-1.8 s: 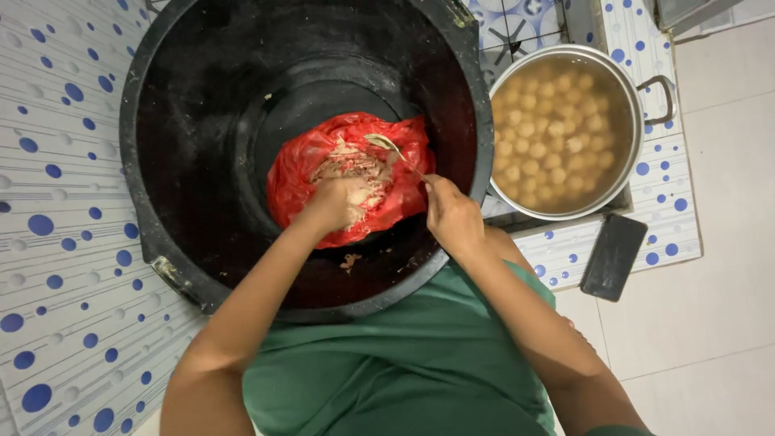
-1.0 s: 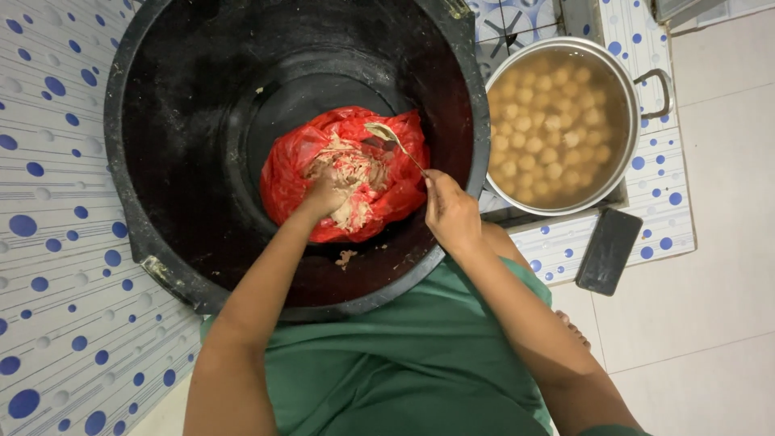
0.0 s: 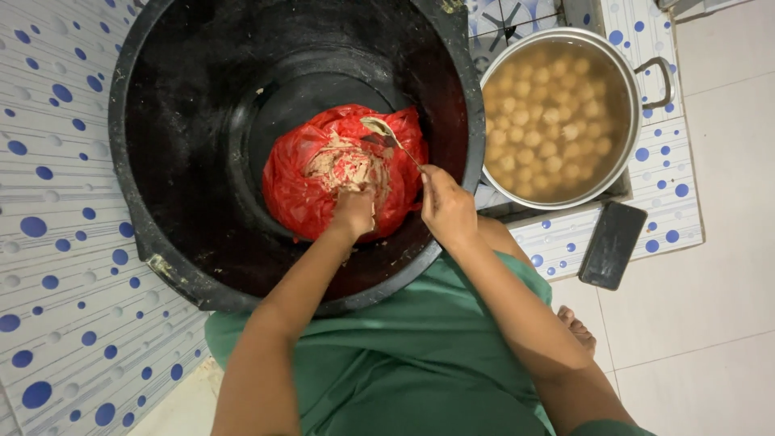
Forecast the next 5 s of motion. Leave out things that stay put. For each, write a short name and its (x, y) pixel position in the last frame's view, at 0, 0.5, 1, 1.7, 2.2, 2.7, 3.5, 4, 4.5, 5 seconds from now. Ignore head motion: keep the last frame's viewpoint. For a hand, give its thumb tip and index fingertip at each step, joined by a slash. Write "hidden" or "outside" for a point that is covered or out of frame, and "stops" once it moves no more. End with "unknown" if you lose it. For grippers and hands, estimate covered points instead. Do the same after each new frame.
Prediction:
gold metal spoon: (390, 136) (393, 136) (395, 136) (392, 134) (393, 134) (394, 134) (369, 176) (372, 178) (375, 181) (375, 172)
lump of beige meatball paste: (357, 194) (354, 183) (343, 178) (323, 225) (338, 240) (320, 222) (303, 246) (274, 202) (294, 179) (305, 192)
left hand: (371, 216)/(371, 193) (360, 197)/(362, 173) (352, 190)/(347, 171) (327, 237)/(337, 224) (342, 253)/(344, 252) (334, 203)/(339, 215) (322, 231)/(304, 244) (289, 185)/(277, 166) (294, 157)/(293, 153) (322, 173)/(309, 180)
right hand: (423, 176)/(419, 169) (424, 177)/(423, 173) (426, 175)/(423, 170) (425, 176)/(420, 172) (425, 177)/(421, 173) (426, 176)/(421, 172) (381, 193)/(375, 194) (425, 194)/(421, 204) (421, 207)/(413, 200) (418, 205)/(409, 194)

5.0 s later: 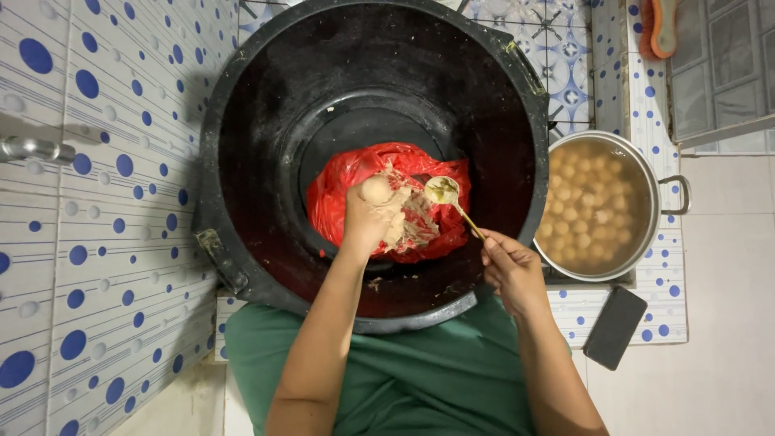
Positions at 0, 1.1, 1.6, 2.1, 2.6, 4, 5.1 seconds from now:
gold metal spoon: (453, 202) (464, 190) (433, 190) (430, 213) (601, 220) (622, 191) (475, 175)
lump of beige meatball paste: (383, 203) (391, 206) (399, 209) (399, 210) (390, 217) (384, 190) (375, 201)
left hand: (405, 191)/(390, 194) (410, 186)/(408, 189) (434, 207)/(421, 201) (406, 211)/(404, 208) (412, 215)/(403, 207) (395, 179)/(392, 177) (392, 186)/(382, 194)
right hand: (488, 241)/(478, 230) (503, 241)/(492, 227) (480, 240)/(466, 225) (466, 244)/(455, 236) (616, 252)/(603, 268) (635, 240)/(632, 230) (493, 218)/(487, 204)

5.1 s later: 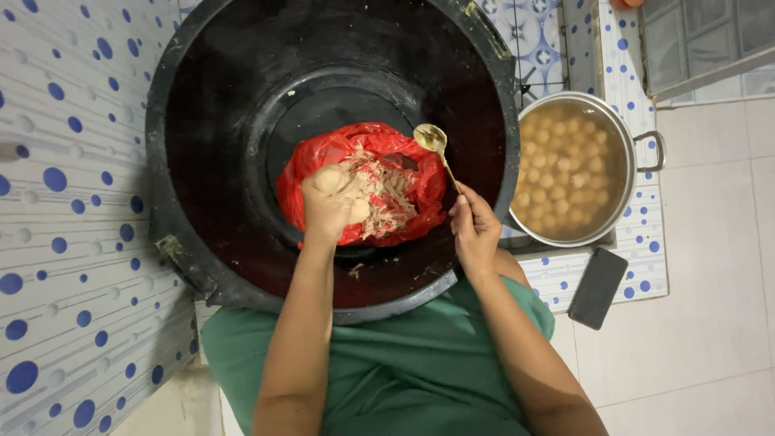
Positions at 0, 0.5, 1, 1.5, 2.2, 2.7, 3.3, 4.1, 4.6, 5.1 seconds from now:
gold metal spoon: (441, 154) (440, 154) (441, 154) (441, 153) (406, 181) (395, 206) (550, 209) (459, 211) (415, 220) (701, 125)
lump of beige meatball paste: (340, 191) (362, 199) (370, 200) (373, 205) (380, 204) (373, 204) (367, 202) (378, 207) (367, 193) (342, 195)
left hand: (357, 174)/(346, 184) (389, 177)/(374, 169) (391, 187)/(386, 184) (394, 198)/(383, 200) (407, 204)/(387, 184) (388, 199)/(387, 200) (377, 202)/(377, 193) (374, 174)/(366, 206) (385, 182)/(384, 175) (364, 183)/(349, 183)
right hand: (463, 198)/(456, 183) (463, 199)/(456, 184) (462, 198)/(457, 184) (462, 198)/(457, 184) (456, 230)/(441, 215) (434, 241)/(422, 230) (572, 244)/(564, 251) (491, 246)/(482, 261) (458, 248)/(447, 240) (665, 164)/(668, 172)

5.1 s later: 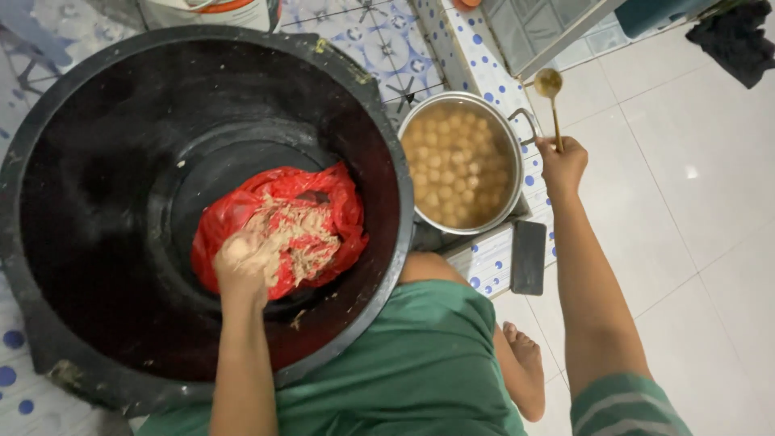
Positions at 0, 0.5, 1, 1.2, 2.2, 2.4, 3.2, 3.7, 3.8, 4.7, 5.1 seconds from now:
gold metal spoon: (552, 98) (531, 93) (563, 84) (512, 118) (319, 233) (298, 246) (386, 211) (459, 129) (438, 150) (354, 349) (374, 273)
lump of beige meatball paste: (251, 256) (249, 243) (258, 256) (271, 247) (284, 259) (282, 261) (285, 259) (283, 260) (282, 263) (268, 325) (275, 317)
left hand: (270, 237)/(254, 241) (244, 223)/(255, 240) (283, 247)/(265, 261) (281, 234)/(277, 236) (318, 249)/(302, 239) (316, 251)/(298, 254) (294, 251)/(293, 252) (293, 250)/(292, 252) (300, 246)/(289, 259) (259, 303)/(258, 296) (295, 297)/(278, 301)
right hand: (537, 138)/(542, 144) (532, 126)/(524, 136) (558, 121)/(546, 121) (523, 161)/(509, 168) (375, 272)/(362, 265) (359, 277)/(346, 270) (426, 239)/(424, 251) (471, 165)/(469, 156) (465, 187)/(458, 185) (403, 354)/(393, 355) (409, 303)/(397, 296)

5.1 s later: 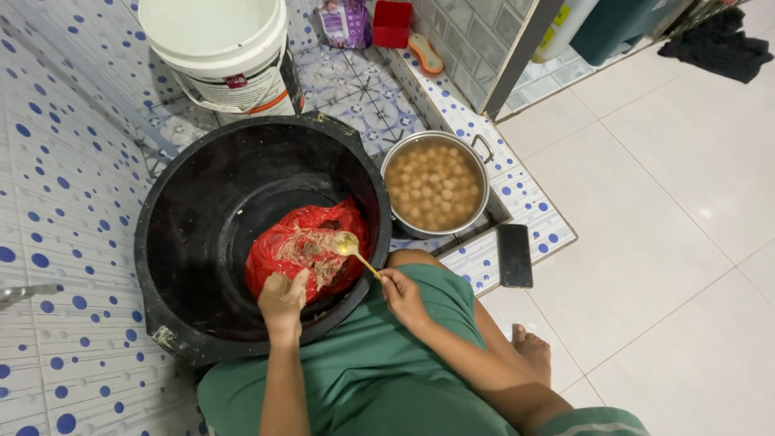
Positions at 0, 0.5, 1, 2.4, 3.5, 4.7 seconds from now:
gold metal spoon: (356, 254) (352, 254) (356, 248) (303, 276) (437, 208) (326, 298)
lump of beige meatball paste: (287, 289) (296, 287) (271, 276) (292, 281) (311, 277) (301, 289)
left hand: (301, 275)/(290, 279) (310, 271)/(300, 270) (276, 257)/(276, 258) (315, 270)/(305, 275) (326, 274)/(320, 280) (268, 265)/(295, 268)
right hand: (385, 276)/(376, 272) (380, 273)/(372, 272) (382, 269)/(377, 268) (345, 292)/(334, 288) (457, 227)/(454, 225) (371, 308)/(359, 303)

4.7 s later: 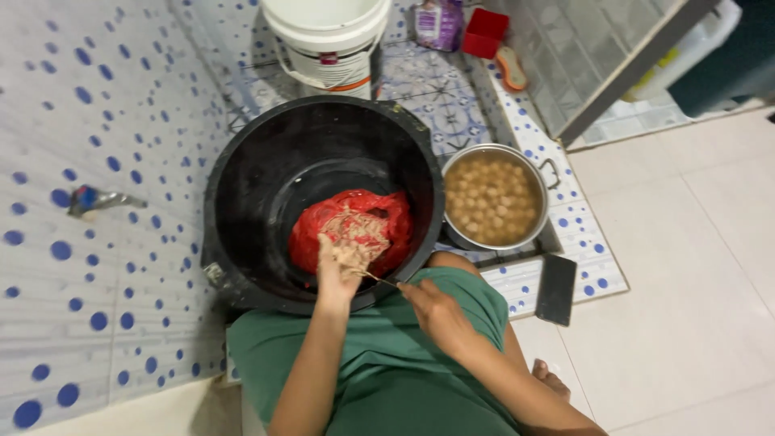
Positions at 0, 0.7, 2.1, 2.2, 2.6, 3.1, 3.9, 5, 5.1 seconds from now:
gold metal spoon: (369, 275) (405, 238) (414, 234) (413, 235) (412, 234) (377, 243) (423, 233) (521, 181) (509, 185)
lump of beige meatball paste: (344, 262) (343, 261) (355, 260) (358, 262) (354, 262) (359, 265) (357, 266) (355, 262) (352, 254)
left hand: (321, 232)/(343, 241) (348, 244)/(347, 245) (383, 258)/(372, 248) (383, 262)/(372, 255) (364, 253)/(366, 250) (386, 265)/(372, 255) (368, 265)/(366, 263) (371, 262)/(363, 258) (368, 252)/(358, 253)
right hand: (410, 296)/(399, 288) (436, 266)/(428, 260) (446, 262)/(440, 253) (445, 262)/(440, 254) (445, 263)/(440, 254) (418, 274)/(407, 264) (451, 255)/(449, 269) (532, 197)/(529, 195) (522, 199)/(521, 198)

